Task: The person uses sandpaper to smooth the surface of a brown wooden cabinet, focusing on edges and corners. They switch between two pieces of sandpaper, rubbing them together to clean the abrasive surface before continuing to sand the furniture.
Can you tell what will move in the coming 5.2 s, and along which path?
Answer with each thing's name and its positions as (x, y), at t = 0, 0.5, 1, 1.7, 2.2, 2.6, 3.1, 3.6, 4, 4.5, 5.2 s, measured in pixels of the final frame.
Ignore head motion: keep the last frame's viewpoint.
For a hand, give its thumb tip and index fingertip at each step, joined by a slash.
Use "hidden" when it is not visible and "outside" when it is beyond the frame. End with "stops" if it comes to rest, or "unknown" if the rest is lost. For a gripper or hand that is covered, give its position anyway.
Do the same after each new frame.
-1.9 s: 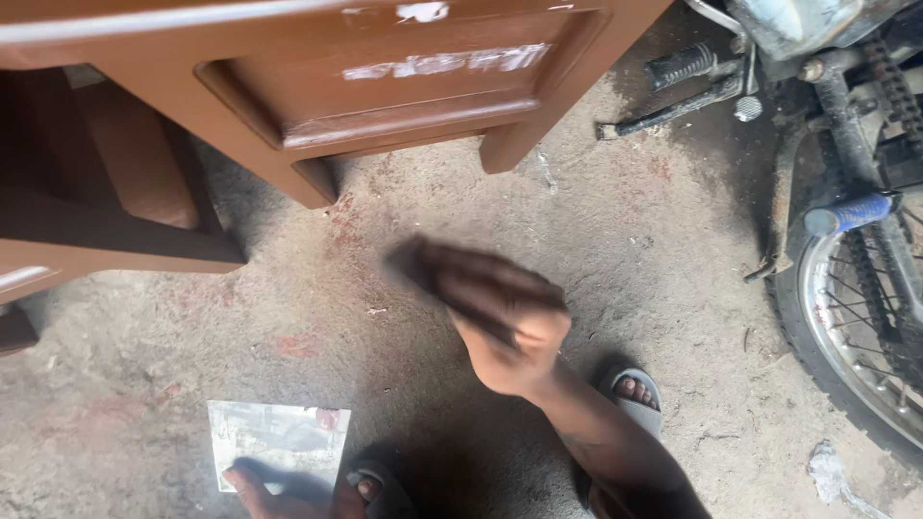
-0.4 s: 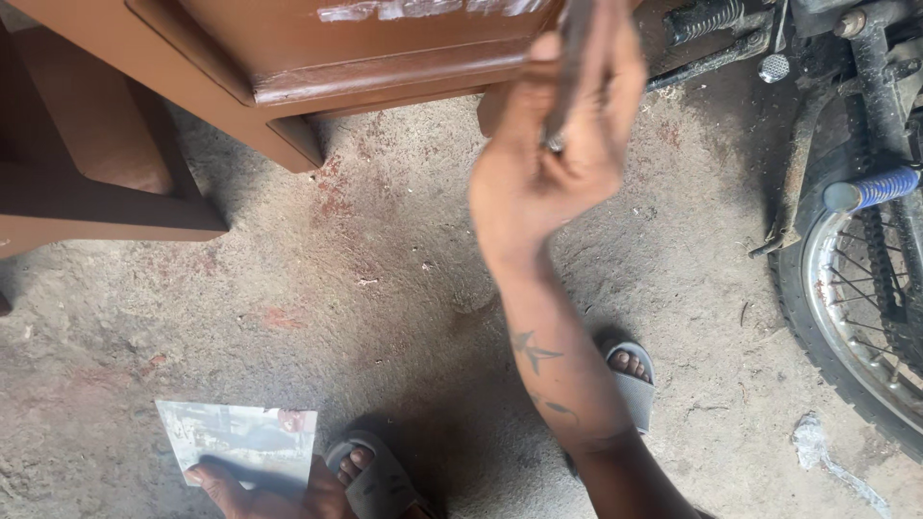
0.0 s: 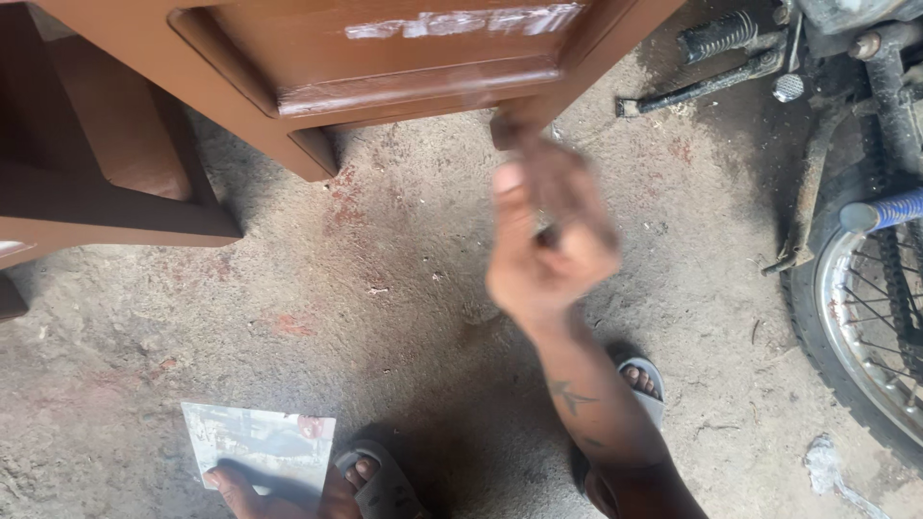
metal putty scraper with a pink blob on one corner: (260, 451) (256, 443) (274, 438) (293, 428) (306, 416) (325, 408) (289, 421) (372, 380) (371, 370) (327, 389) (319, 414)
dark metal putty scraper with a pink-smeared edge: (531, 180) (589, 78) (661, 57) (439, 346) (450, 374) (438, 373) (461, 358) (517, 289) (541, 241) (586, 97) (448, 369)
left hand: (206, 475)/(231, 428) (209, 466)/(232, 418) (222, 459)/(247, 416) (241, 463)/(243, 425) (268, 448)/(277, 417) (299, 439)/(313, 420) (241, 437)/(251, 414) (337, 380)/(339, 365) (333, 381)/(337, 366) (284, 403)/(290, 374) (276, 455)/(276, 417)
right hand: (521, 163)/(529, 164) (547, 80)/(553, 61) (613, 49)/(598, 105) (421, 364)/(418, 350) (443, 400)/(425, 404) (429, 408)/(408, 405) (490, 355)/(448, 348) (512, 298)/(510, 281) (541, 252)/(546, 236) (566, 122)/(583, 116) (449, 418)/(442, 396)

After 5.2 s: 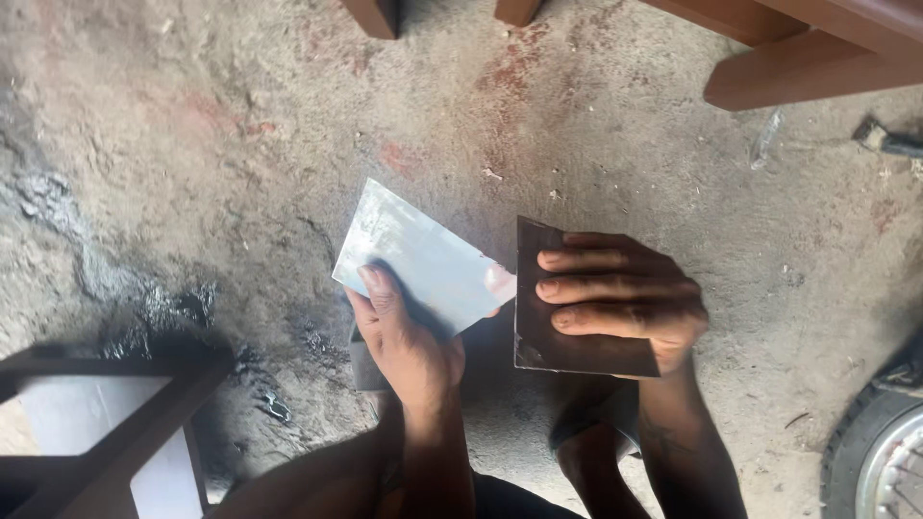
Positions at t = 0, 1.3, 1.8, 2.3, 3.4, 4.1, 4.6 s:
metal putty scraper with a pink blob on one corner: (418, 261) (420, 265) (338, 268) (348, 264) (359, 249) (354, 252) (353, 242)
dark metal putty scraper with a pink-smeared edge: (584, 300) (551, 326) outside outside outside outside outside
left hand: (368, 274)/(375, 239) (390, 292)/(392, 265) (290, 272)/(297, 246) (303, 264)/(312, 236) (310, 248)/(318, 232) (306, 245)/(322, 231) (316, 234)/(327, 211)
right hand: (556, 344)/(563, 321) (530, 363)/(505, 344) outside outside outside outside outside

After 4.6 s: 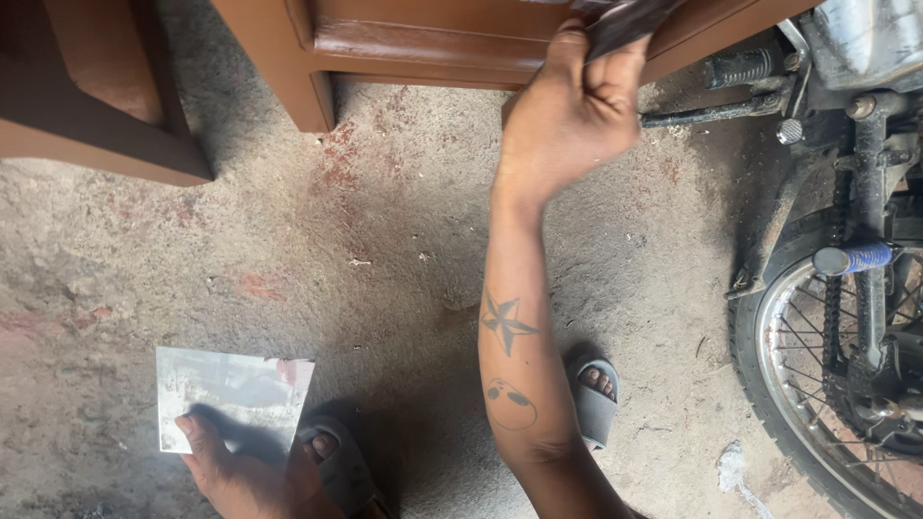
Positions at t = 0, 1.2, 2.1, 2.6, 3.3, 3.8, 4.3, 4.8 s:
metal putty scraper with a pink blob on one corner: (231, 404) (211, 413) (225, 407) (221, 399) (219, 399) (225, 396) (221, 400) (234, 395)
dark metal putty scraper with a pink-smeared edge: (627, 20) (438, 36) (583, 64) (588, 50) (563, 45) (536, 68) (554, 64) (508, 87)
left hand: (182, 420)/(191, 385) (152, 427)/(179, 386) (182, 423)/(192, 386) (174, 419)/(201, 379) (180, 411)/(212, 383) (180, 408)/(207, 371) (177, 412)/(197, 374) (189, 407)/(210, 365)
right hand: (585, 40)/(650, 10) (409, 57)/(477, 0) (582, 73)/(609, 33) (592, 86)/(600, 31) (564, 73)/(543, 29) (540, 104)/(518, 51) (540, 76)/(537, 50) (525, 108)/(502, 70)

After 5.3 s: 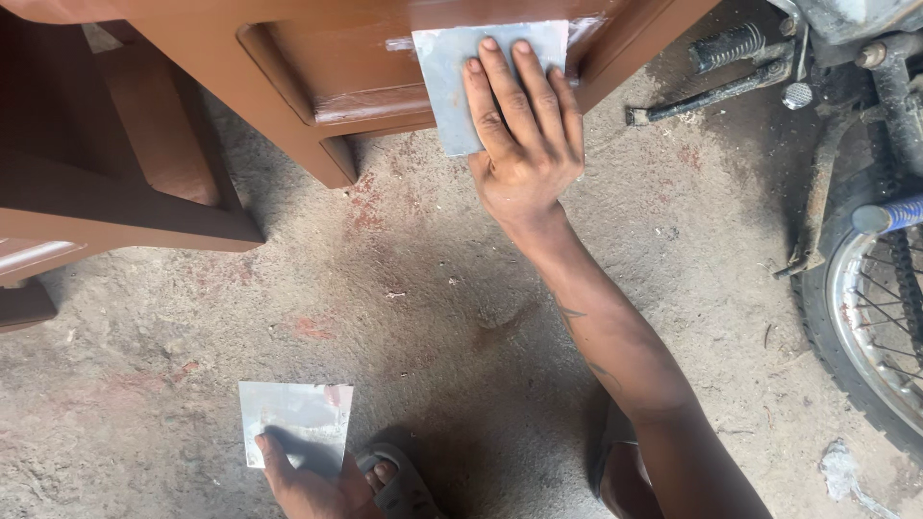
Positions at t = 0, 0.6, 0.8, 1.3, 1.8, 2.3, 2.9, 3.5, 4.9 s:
metal putty scraper with a pink blob on one corner: (294, 427) (291, 424) (293, 423) (299, 420) (357, 408) (360, 402) (413, 352) (559, 296) (386, 468)
dark metal putty scraper with a pink-smeared edge: (489, 85) (461, 109) (455, 92) (431, 137) (526, 355) (522, 396) (588, 318) (640, 269) (428, 325)
left hand: (257, 436)/(281, 405) (253, 437)/(269, 405) (253, 439)/(274, 409) (258, 441)/(271, 417) (318, 436)/(323, 403) (327, 440)/(331, 411) (401, 338)/(403, 318) (536, 277)/(529, 270) (374, 488)/(382, 462)
right hand: (501, 108)/(466, 75) (467, 115)/(439, 95) (475, 102)/(423, 78) (464, 157)/(415, 126) (523, 377)/(505, 374) (535, 429)/(509, 427) (584, 327)/(581, 314) (641, 278)/(642, 265) (434, 338)/(424, 329)

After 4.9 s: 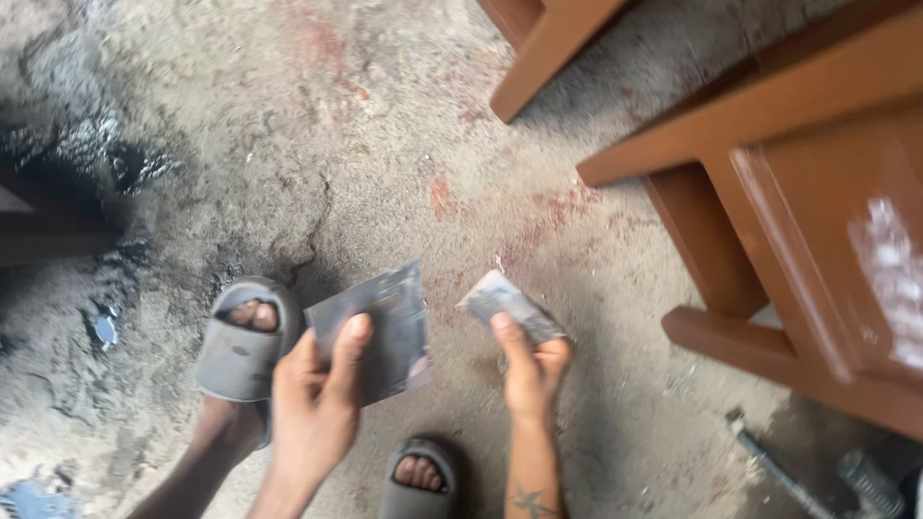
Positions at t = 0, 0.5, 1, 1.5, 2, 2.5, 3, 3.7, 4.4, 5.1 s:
metal putty scraper with a pink blob on one corner: (371, 334) (340, 300) (421, 217) (157, 432) (181, 471) (210, 469) (171, 473) (220, 394) (274, 210) (274, 108)
dark metal putty scraper with a pink-smeared edge: (511, 308) (473, 303) (595, 253) (493, 289) (477, 308) (509, 313) (497, 321) (499, 345) (492, 299) (369, 188)
left hand: (353, 333)/(368, 327) (319, 291)/(324, 285) (426, 202)/(434, 220) (145, 429)/(147, 402) (129, 470)/(153, 476) (177, 419)/(194, 428) (128, 443)/(175, 432) (185, 356)/(229, 356) (244, 174)/(281, 192) (252, 93)/(299, 123)
right hand: (501, 321)/(502, 306) (463, 311)/(458, 299) (601, 266)/(604, 250) (507, 298)/(503, 283) (483, 312)/(486, 303) (520, 311)/(516, 296) (507, 320)/(502, 304) (503, 348)/(502, 327) (488, 304)/(490, 293) (360, 201)/(336, 182)

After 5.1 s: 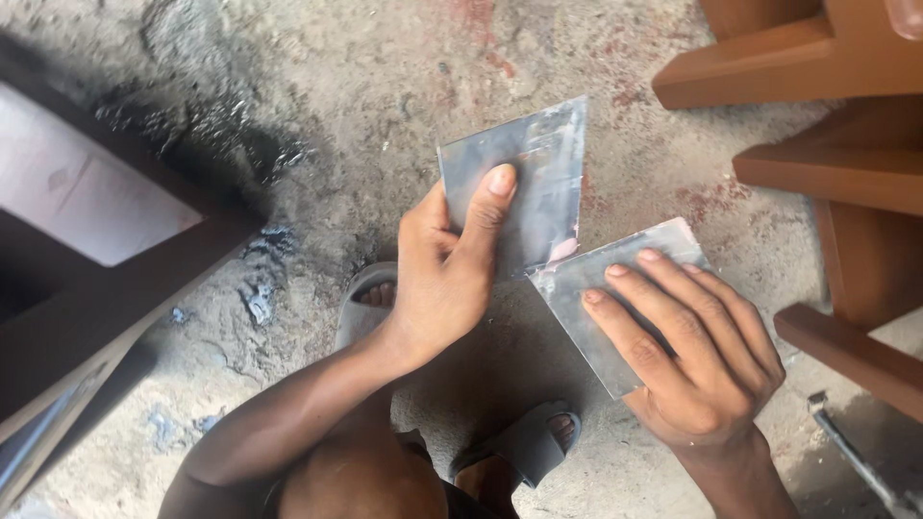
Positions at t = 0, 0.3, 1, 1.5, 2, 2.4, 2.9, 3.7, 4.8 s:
metal putty scraper with a pink blob on one corner: (516, 187) (500, 185) (419, 122) (339, 142) (278, 149) (320, 109) (389, 171) (399, 185) (361, 173)
dark metal putty scraper with a pink-smeared edge: (630, 306) (615, 294) (593, 242) (503, 164) (465, 212) (397, 250) (146, 268) (144, 287) (294, 217)
left hand: (506, 182)/(531, 196) (485, 179)/(507, 180) (364, 102)/(405, 99) (269, 133)/(327, 113) (244, 159)/(286, 154) (282, 106)/(329, 124) (364, 173)/(394, 183) (374, 179)/(399, 189) (338, 170)/(365, 177)
right hand: (614, 311)/(591, 290) (611, 309)/(572, 278) (589, 257)/(589, 240) (515, 208)/(499, 193) (429, 241)/(416, 222) (385, 257)/(354, 245) (183, 256)/(124, 265) (172, 284)/(128, 283) (297, 227)/(286, 214)

